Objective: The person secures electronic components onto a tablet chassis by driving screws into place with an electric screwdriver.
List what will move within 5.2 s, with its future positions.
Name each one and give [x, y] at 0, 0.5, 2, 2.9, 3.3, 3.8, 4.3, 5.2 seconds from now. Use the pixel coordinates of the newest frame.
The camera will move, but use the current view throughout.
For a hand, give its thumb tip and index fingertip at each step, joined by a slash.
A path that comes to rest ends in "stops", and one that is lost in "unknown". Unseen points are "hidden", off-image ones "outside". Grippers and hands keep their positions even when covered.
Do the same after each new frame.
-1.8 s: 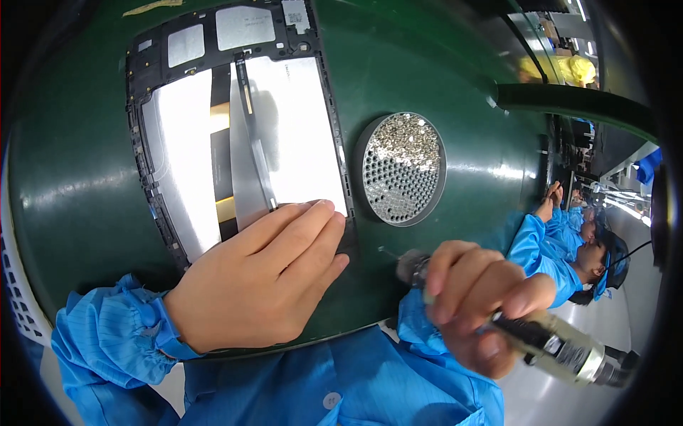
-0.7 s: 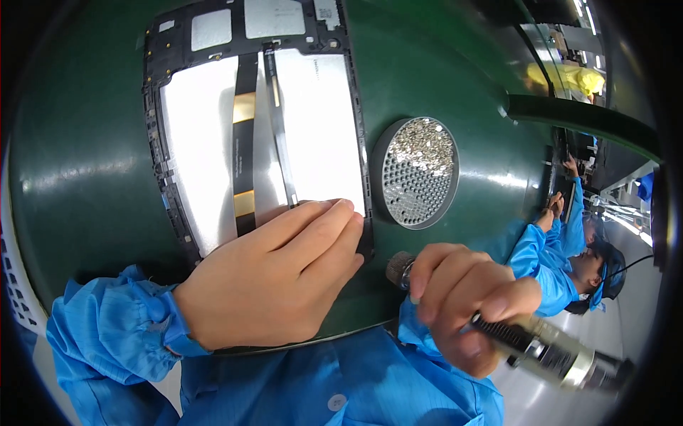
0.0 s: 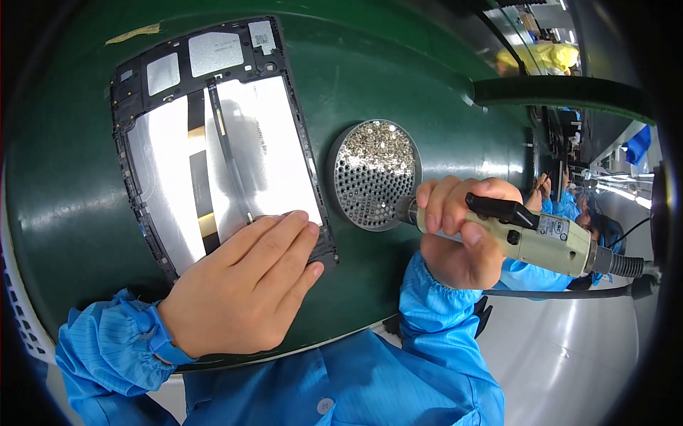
cream electric screwdriver: [518, 234] [511, 235] [442, 374] [518, 253] [527, 240] [515, 216] [530, 234] [514, 235]
black and silver tablet chassis: [217, 151] [217, 151] [217, 151] [217, 151] [233, 156] outside hidden hidden
left hand: [291, 281]/[308, 265] [288, 287]/[295, 270] [287, 289]/[291, 273] [275, 291]/[279, 283] [269, 294]/[284, 280] [179, 15]/outside [244, 114]/[266, 85] unknown
right hand: [466, 235]/[488, 183] [479, 243]/[499, 189] [373, 372]/[393, 343] [492, 263]/[514, 209] [504, 237]/[520, 191] [487, 202]/[503, 177] [491, 221]/[511, 187] [463, 225]/[486, 188]

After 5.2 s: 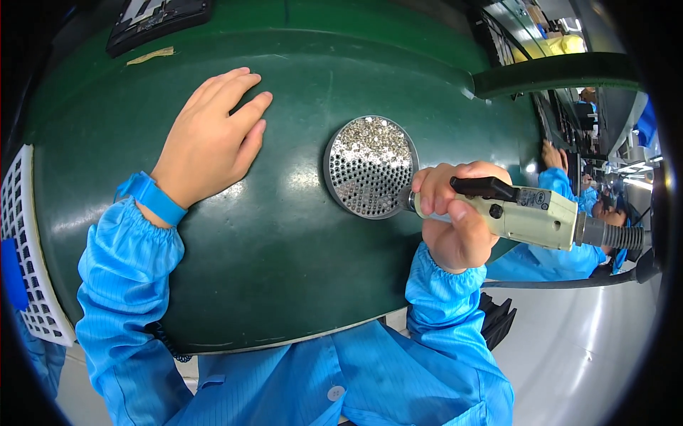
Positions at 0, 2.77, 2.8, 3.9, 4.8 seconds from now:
cream electric screwdriver: [507, 213] [531, 190] [523, 184] [507, 178] [497, 173]
right hand: [452, 206]/[472, 166] [511, 174]/[520, 157] [510, 170]/[516, 153] [486, 164]/[493, 145] [488, 160]/[489, 143]

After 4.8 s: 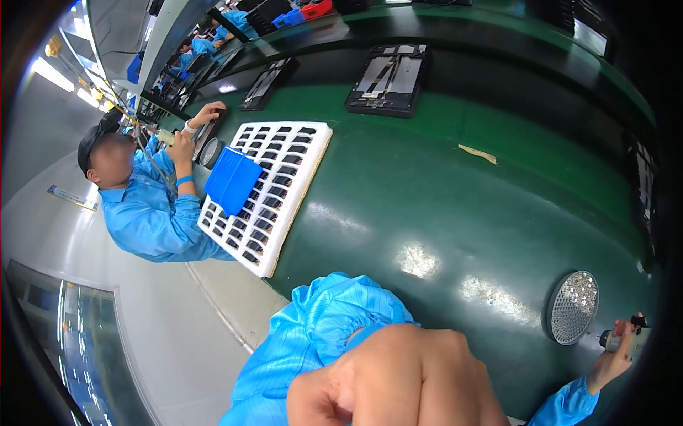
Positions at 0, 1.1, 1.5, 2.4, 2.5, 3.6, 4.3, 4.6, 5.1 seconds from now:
cream electric screwdriver: [630, 340] [630, 338] [629, 344] [623, 321] [623, 319] [627, 339] [631, 343] hidden [631, 344]
left hand: outside outside [500, 234]/[477, 286] [519, 295]/[510, 278] [521, 294]/[509, 280] unknown
right hand: [629, 327]/[636, 312] [631, 326]/[637, 311] [621, 326]/[633, 314] [608, 315]/[625, 300] [608, 314]/[625, 299] [616, 324]/[627, 314] stops

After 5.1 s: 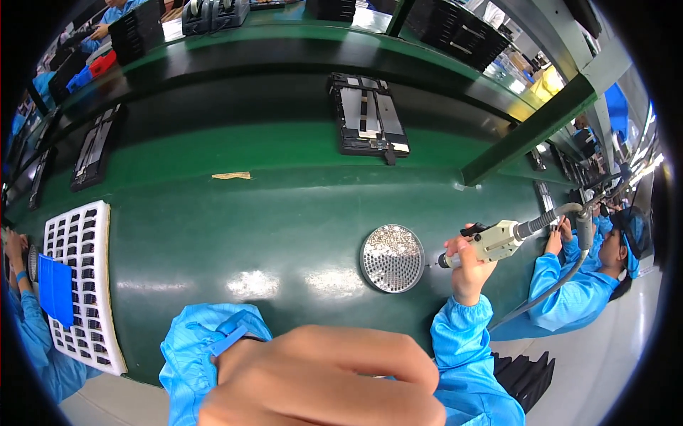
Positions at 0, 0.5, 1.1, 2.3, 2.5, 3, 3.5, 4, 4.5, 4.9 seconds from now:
cream electric screwdriver: [489, 244] [491, 244] [489, 245] [482, 243] [477, 242] [486, 242] [460, 231] [463, 243] [495, 240] [499, 230]
black and silver tablet chassis: [368, 116] [368, 116] [368, 116] [368, 116] [368, 116] [368, 116] [311, 110] [295, 96] [287, 227] [303, 244]
left hand: outside outside outside [411, 345]/[443, 322] [426, 273]/[459, 271] [387, 214]/[427, 190] [277, 159]/[282, 121] [258, 130]/[275, 104] [251, 290]/[262, 260] [318, 335]/[324, 307]
right hand: [459, 242]/[469, 227] [465, 239]/[472, 224] [461, 242]/[469, 226] [455, 243]/[465, 228] [453, 243]/[463, 227] [457, 243]/[467, 229] [445, 240]/[454, 222] [443, 246]/[454, 225] [465, 241]/[478, 224] [471, 229]/[477, 213]

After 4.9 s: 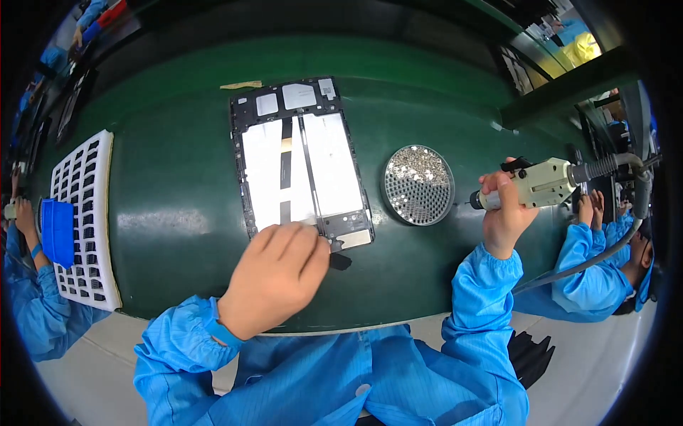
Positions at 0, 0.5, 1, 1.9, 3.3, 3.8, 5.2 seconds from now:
cream electric screwdriver: [534, 185] [514, 195] [541, 194] [454, 260] [435, 251] [505, 204] [502, 204]
left hand: [310, 274]/[318, 242] [338, 264]/[344, 248] [344, 258]/[353, 240] [350, 260]/[360, 245] [353, 260]/[356, 246] [345, 262]/[361, 252] [340, 266]/[340, 258]
right hand: [502, 176]/[511, 160] [481, 189]/[497, 173] [502, 184]/[511, 166] [417, 282]/[432, 238] [401, 271]/[412, 231] [471, 214]/[483, 168] [480, 216]/[494, 167]

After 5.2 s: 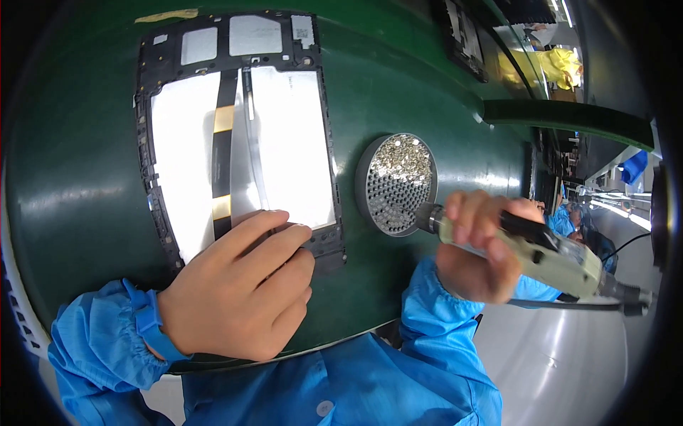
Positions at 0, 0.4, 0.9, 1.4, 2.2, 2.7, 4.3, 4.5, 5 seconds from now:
cream electric screwdriver: [528, 250] [473, 354] [445, 366] [468, 375] [529, 246] [522, 248] [491, 206] [491, 208] [518, 205]
black and silver tablet chassis: [464, 37] [464, 37] [464, 37] [464, 37] [464, 37] [464, 37] outside outside [344, 195]
left hand: [293, 289]/[295, 282] [295, 285]/[295, 275] [292, 288]/[294, 275] [300, 290]/[299, 277] [285, 272]/[297, 266] [278, 281]/[285, 272] outside outside [203, 264]/[229, 211]
right hand: [497, 256]/[525, 199] [421, 374]/[467, 334] [382, 378]/[422, 342] [373, 357]/[410, 332] [498, 232]/[518, 204] [488, 235]/[510, 206] [472, 207]/[488, 186] [471, 205]/[489, 189] [486, 192]/[502, 171]

